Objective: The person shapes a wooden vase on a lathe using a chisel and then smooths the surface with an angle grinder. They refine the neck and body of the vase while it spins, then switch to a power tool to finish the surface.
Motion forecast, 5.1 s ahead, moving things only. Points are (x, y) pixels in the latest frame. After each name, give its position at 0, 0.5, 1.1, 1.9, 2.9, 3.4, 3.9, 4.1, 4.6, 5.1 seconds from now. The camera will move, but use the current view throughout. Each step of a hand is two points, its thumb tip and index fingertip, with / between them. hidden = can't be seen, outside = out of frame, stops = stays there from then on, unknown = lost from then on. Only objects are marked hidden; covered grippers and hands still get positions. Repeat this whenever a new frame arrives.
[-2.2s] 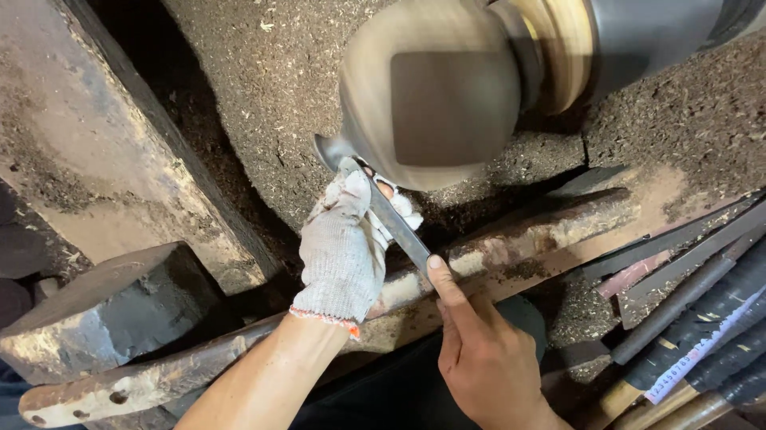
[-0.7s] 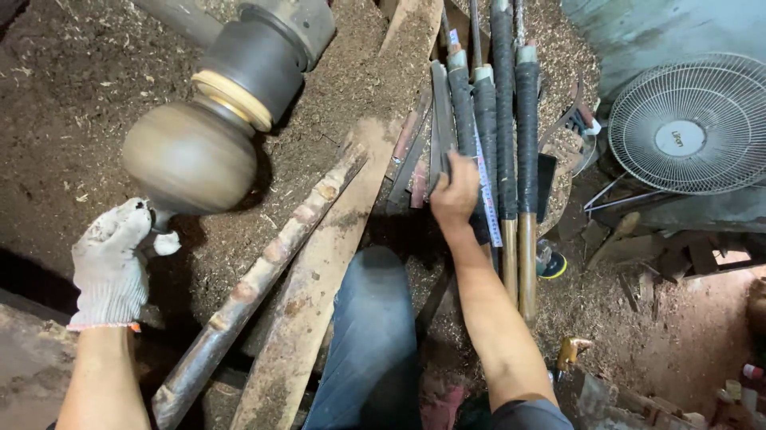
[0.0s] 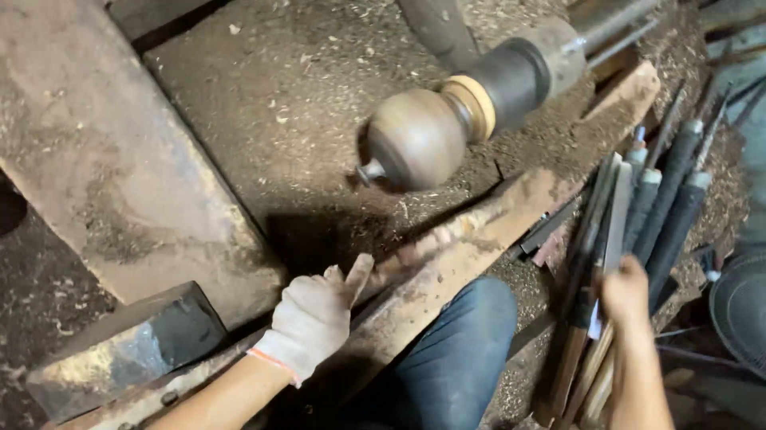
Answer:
flat steel scraper chisel: (616, 227) (392, 267) (370, 288) (370, 291) (358, 302) (383, 288) (403, 289) stops
wooden tool rest pole on a block: (335, 301) (300, 305) hidden hidden hidden hidden (230, 275) stops
left hand: (344, 282)/(361, 262) (380, 207)/(389, 216) (368, 202)/(374, 203) (364, 206)/(371, 208) (363, 213)/(358, 211) (369, 208)/(368, 208) (390, 207)/(381, 204) (390, 204)/(380, 200) (396, 206)/(390, 201) (400, 207)/(395, 208)
right hand: (594, 275)/(595, 269) (398, 314)/(405, 275) (364, 312)/(387, 274) (364, 317)/(382, 278) (360, 313)/(368, 277) (381, 320)/(396, 281) (410, 299)/(405, 265) (411, 294)/(406, 260) (406, 302)/(408, 270) (400, 306)/(410, 275)

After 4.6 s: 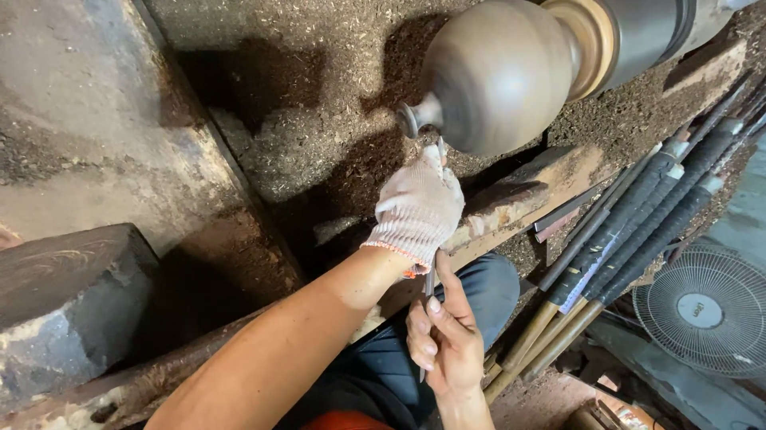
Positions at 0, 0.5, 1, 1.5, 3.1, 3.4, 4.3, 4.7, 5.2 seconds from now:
flat steel scraper chisel: (429, 279) (431, 274) (437, 273) (454, 265) hidden hidden hidden hidden hidden
green angle grinder with yellow sanding pad: hidden hidden hidden hidden (525, 304) (549, 374) (526, 366) (502, 358) (492, 420)
left hand: (447, 172)/(437, 160) (450, 174)/(440, 170) (456, 181)/(444, 179) (483, 188)/(464, 185) (574, 264)/(602, 176) (524, 192)/(535, 106) unknown
right hand: (436, 302)/(440, 256) (430, 306)/(441, 263) (431, 310)/(449, 268) (442, 315)/(462, 273) (490, 286)/(507, 284) (490, 266)/(502, 249) unknown

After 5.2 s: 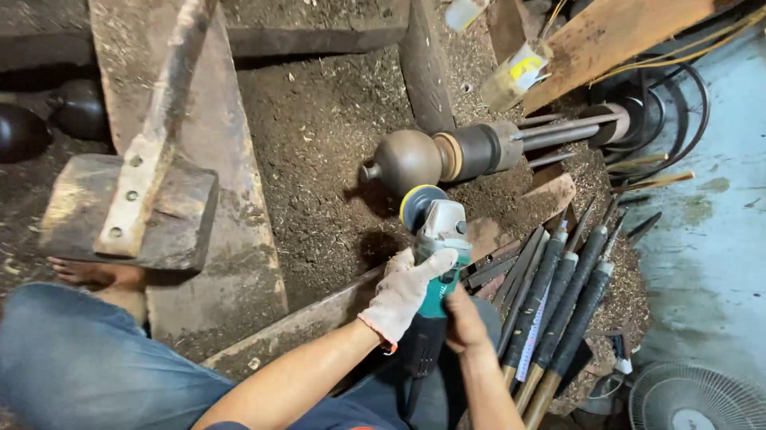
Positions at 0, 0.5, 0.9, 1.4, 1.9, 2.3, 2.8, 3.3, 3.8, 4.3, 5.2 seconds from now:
green angle grinder with yellow sanding pad: (436, 281) (411, 258) (420, 266) (417, 247) (398, 242) (381, 243) (368, 240) (367, 242) (366, 241) (366, 239) (375, 243)
left hand: (448, 256)/(454, 257) (400, 251)/(406, 236) (415, 254)/(416, 236) (411, 215)/(418, 218) (387, 223)/(401, 221) (357, 229)/(385, 228) (337, 233)/(368, 225) (335, 234)/(365, 229) (333, 234)/(364, 228) (334, 232)/(366, 227) (344, 235)/(379, 227)
right hand: (460, 291)/(428, 269) (428, 264)/(408, 256) (465, 266)/(431, 260) (416, 289)/(415, 271) (394, 278)/(405, 254) (374, 273)/(395, 243) (362, 268)/(383, 238) (362, 268)/(384, 241) (363, 270)/(383, 239) (359, 268)/(380, 237) (371, 272)/(392, 239)

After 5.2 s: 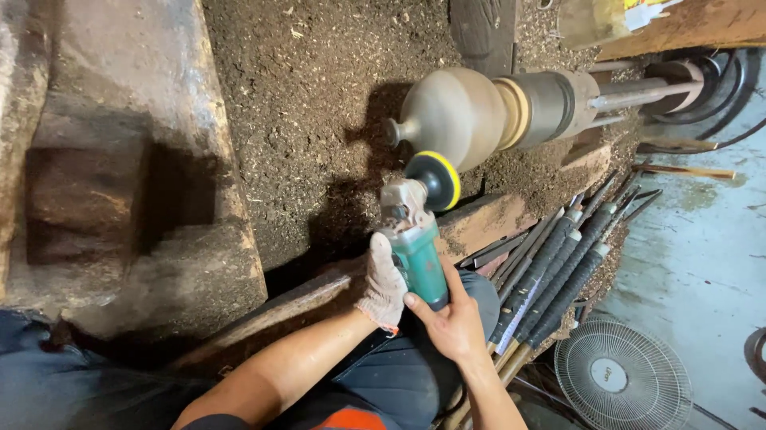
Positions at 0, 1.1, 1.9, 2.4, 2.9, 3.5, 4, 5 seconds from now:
green angle grinder with yellow sanding pad: (415, 253) (419, 251) (452, 263) (498, 278) (474, 281) (518, 273) (520, 243) (525, 236)
left hand: (374, 236)/(418, 223) (376, 233)/(416, 222) (461, 260)/(464, 241) (539, 267)/(528, 258) (460, 266)/(477, 251) (535, 258)/(529, 233) (567, 242)/(549, 229) (559, 247)/(548, 224)
right hand: (407, 298)/(440, 254) (415, 296)/(443, 254) (450, 306)/(453, 256) (491, 303)/(471, 262) (466, 325)/(503, 273) (514, 295)/(531, 254) (517, 265)/(505, 233) (522, 268)/(509, 235)

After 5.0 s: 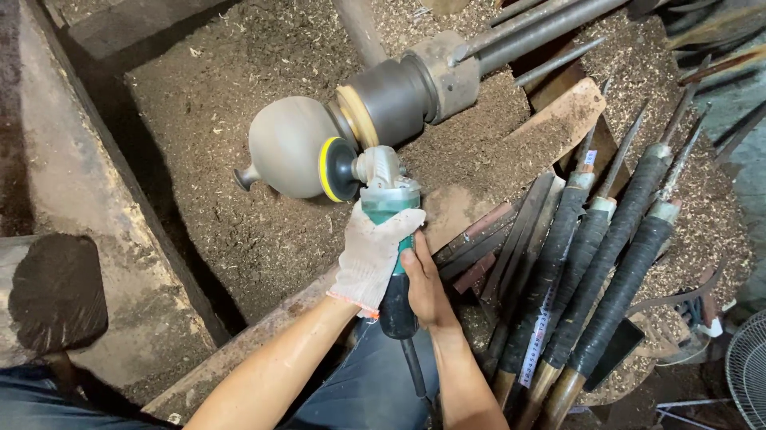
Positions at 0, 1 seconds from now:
green angle grinder with yellow sanding pad: (391, 217) (342, 252)
left hand: (416, 215)/(406, 196) (335, 263)/(351, 223)
right hand: (406, 250)/(402, 221) (341, 294)/(374, 241)

